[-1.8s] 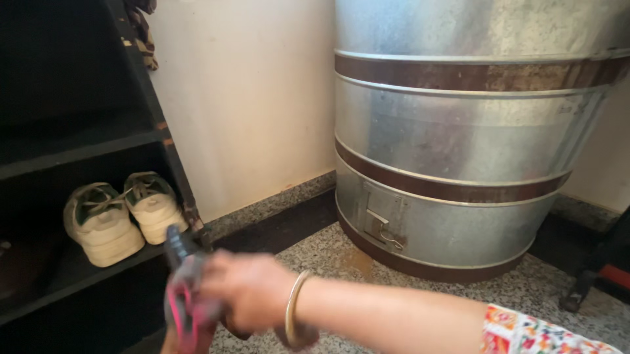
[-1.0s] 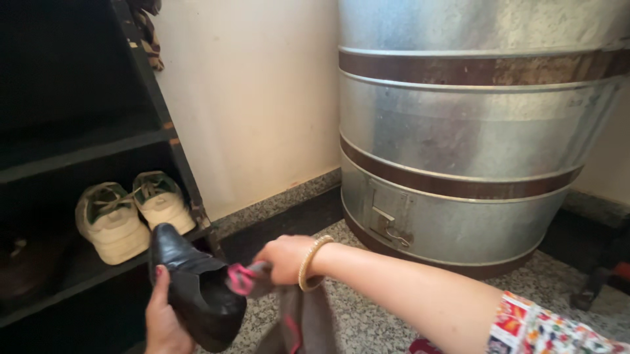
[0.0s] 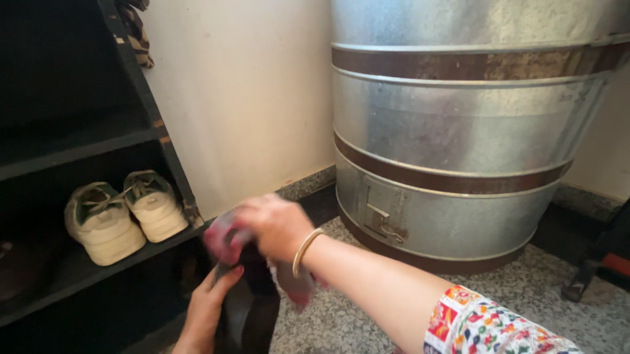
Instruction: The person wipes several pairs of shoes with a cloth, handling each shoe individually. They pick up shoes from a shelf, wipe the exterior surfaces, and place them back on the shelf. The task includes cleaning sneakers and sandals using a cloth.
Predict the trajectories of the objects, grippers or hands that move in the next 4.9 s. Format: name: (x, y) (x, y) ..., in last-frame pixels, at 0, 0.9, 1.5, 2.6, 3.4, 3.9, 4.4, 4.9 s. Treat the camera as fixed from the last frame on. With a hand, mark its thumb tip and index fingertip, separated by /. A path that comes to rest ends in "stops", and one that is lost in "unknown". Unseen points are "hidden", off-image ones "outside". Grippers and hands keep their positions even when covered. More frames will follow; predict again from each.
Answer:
black leather shoe: (246, 295) (191, 287) (168, 293) (173, 239) (196, 285) (206, 289) (205, 282) (200, 288)
grey cloth with pink trim: (266, 256) (294, 284) (284, 324) (243, 292) (274, 288) (308, 302) (278, 316) (305, 304)
left hand: (233, 271)/(237, 261) (153, 269)/(185, 263) (124, 285)/(145, 272) (180, 248)/(199, 241) (154, 259)/(187, 258) (198, 254)/(192, 259) (179, 252)/(186, 252) (179, 246)/(194, 258)
right hand: (259, 235)/(243, 226) (261, 251)/(242, 227) (265, 296)/(240, 297) (207, 245)/(212, 245) (236, 266)/(232, 246) (236, 278)/(243, 276) (237, 294)/(238, 279) (243, 302)/(231, 289)

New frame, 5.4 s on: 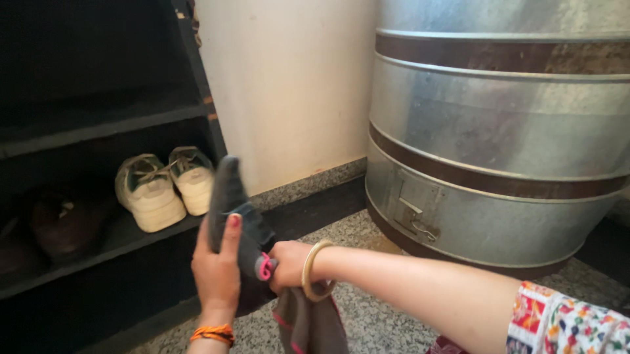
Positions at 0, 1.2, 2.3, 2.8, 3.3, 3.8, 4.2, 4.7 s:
black leather shoe: (244, 236) (249, 226) (213, 233) (268, 242) (221, 249) (210, 246) (204, 240) (207, 261)
left hand: (232, 218)/(221, 214) (231, 225)/(238, 232) (230, 228)/(205, 229) (253, 228)/(243, 217) (277, 318)/(275, 310) (185, 323)/(188, 318) (185, 276)/(183, 281) (194, 250)/(197, 253)
right hand: (278, 288)/(280, 279) (260, 253)/(277, 234) (254, 219)/(261, 226) (269, 256)/(281, 232) (235, 279)/(235, 254) (206, 263)/(216, 248) (192, 262)/(210, 249) (221, 259)/(215, 244)

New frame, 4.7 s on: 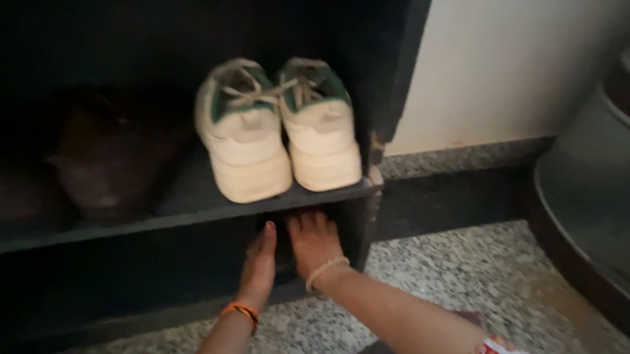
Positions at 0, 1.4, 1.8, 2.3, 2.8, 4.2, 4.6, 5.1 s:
grey cloth with pink trim: (433, 339) (433, 339) (433, 339) (433, 339) (433, 339) (498, 277) outside (469, 351)
dark grey lace-up sneaker: outside outside outside outside outside outside (460, 338) (454, 312)
left hand: (273, 228)/(271, 229) outside outside outside outside (400, 244)/(414, 236) (460, 303)/(473, 300) (438, 255)/(445, 258)
right hand: (304, 249)/(299, 226) outside outside outside outside (532, 342)/(496, 268) outside/(613, 234) (546, 261)/(540, 246)

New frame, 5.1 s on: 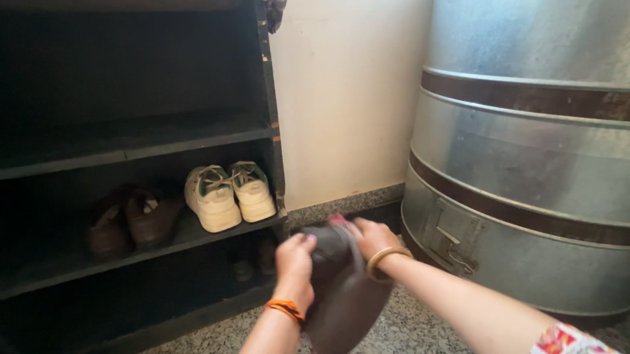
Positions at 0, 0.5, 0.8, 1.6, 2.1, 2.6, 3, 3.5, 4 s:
grey cloth with pink trim: (346, 290) (328, 275) (382, 298) (381, 289) (317, 242) (407, 281) (367, 295) (347, 297) (325, 301)
dark grey lace-up sneaker: (323, 261) (298, 233) (304, 255) (322, 276) (316, 266) (334, 258) (328, 243) (318, 233) (285, 246)
left hand: (307, 233)/(311, 234) (282, 212)/(283, 209) (282, 215)/(287, 217) (311, 234)/(316, 246) (319, 248)/(318, 233) (323, 268)/(330, 267) (345, 272)/(347, 274) (335, 229)/(341, 239) (282, 211)/(292, 214)
right hand: (347, 228)/(353, 225) (337, 325)/(325, 305) (362, 266)/(357, 250) (354, 246)/(337, 227) (339, 241)/(319, 213) (363, 232)/(373, 223) (342, 245)/(361, 226) (334, 231)/(349, 216) (301, 253)/(314, 226)

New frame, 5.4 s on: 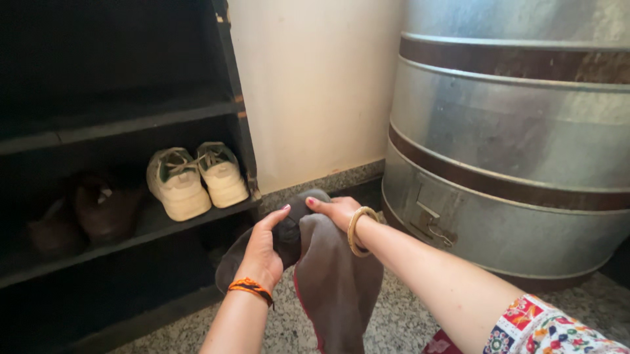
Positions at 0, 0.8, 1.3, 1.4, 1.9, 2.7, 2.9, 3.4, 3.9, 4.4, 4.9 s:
grey cloth with pink trim: (337, 280) (340, 278) (339, 276) (355, 260) (353, 254) (344, 208) (308, 232) (387, 245) (313, 250) (292, 233) (317, 227)
dark grey lace-up sneaker: (279, 239) (288, 231) (276, 230) (272, 234) (293, 250) (287, 259) (274, 264) (295, 250) (292, 270) (315, 277) (298, 267)
left hand: (286, 207)/(295, 207) (272, 215)/(276, 215) (274, 216)/(275, 221) (273, 223)/(272, 225) (301, 246)/(295, 248) (295, 238)/(284, 250) (277, 238)/(285, 235) (268, 240)/(271, 243) (279, 245)/(280, 249) (310, 251)/(303, 249) (290, 254)/(288, 254)
right hand: (310, 200)/(322, 213) (319, 200)/(327, 217) (319, 220)/(334, 196) (333, 204)/(343, 179) (357, 212)/(350, 203) (346, 214)/(338, 186) (314, 264)/(290, 230) (367, 220)/(351, 198) (337, 242)/(313, 219) (330, 239)/(301, 220) (332, 225)/(305, 193)

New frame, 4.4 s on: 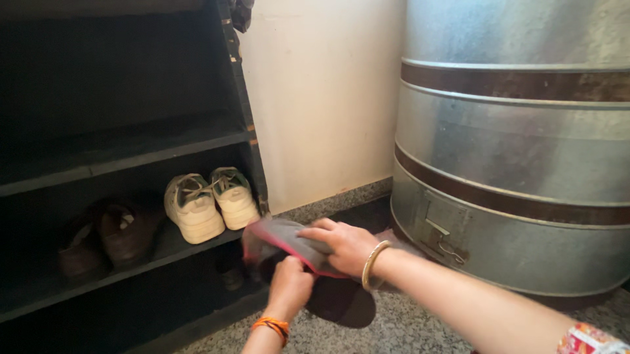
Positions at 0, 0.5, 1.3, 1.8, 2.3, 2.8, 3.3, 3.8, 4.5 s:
grey cloth with pink trim: (300, 248) (323, 242) (335, 254) (383, 255) (309, 334) (312, 234) (328, 278) (331, 305) (381, 264)
dark grey lace-up sneaker: (323, 290) (307, 281) (299, 273) (285, 261) (272, 263) (286, 270) (254, 246) (262, 246) (296, 286)
left hand: (317, 265)/(311, 263) (299, 269)/(296, 268) (278, 240)/(286, 241) (272, 237)/(280, 233) (248, 235)/(264, 231) (262, 227)/(276, 224) (237, 233)/(238, 230) (239, 236)/(244, 235) (299, 277)/(291, 274)
right hand: (336, 253)/(308, 235) (338, 240)/(311, 209) (328, 253)/(298, 224) (360, 222)/(344, 199) (327, 333)/(302, 315) (319, 245)/(312, 214) (319, 244)/(317, 222) (330, 285)/(317, 270) (370, 225)/(359, 210)

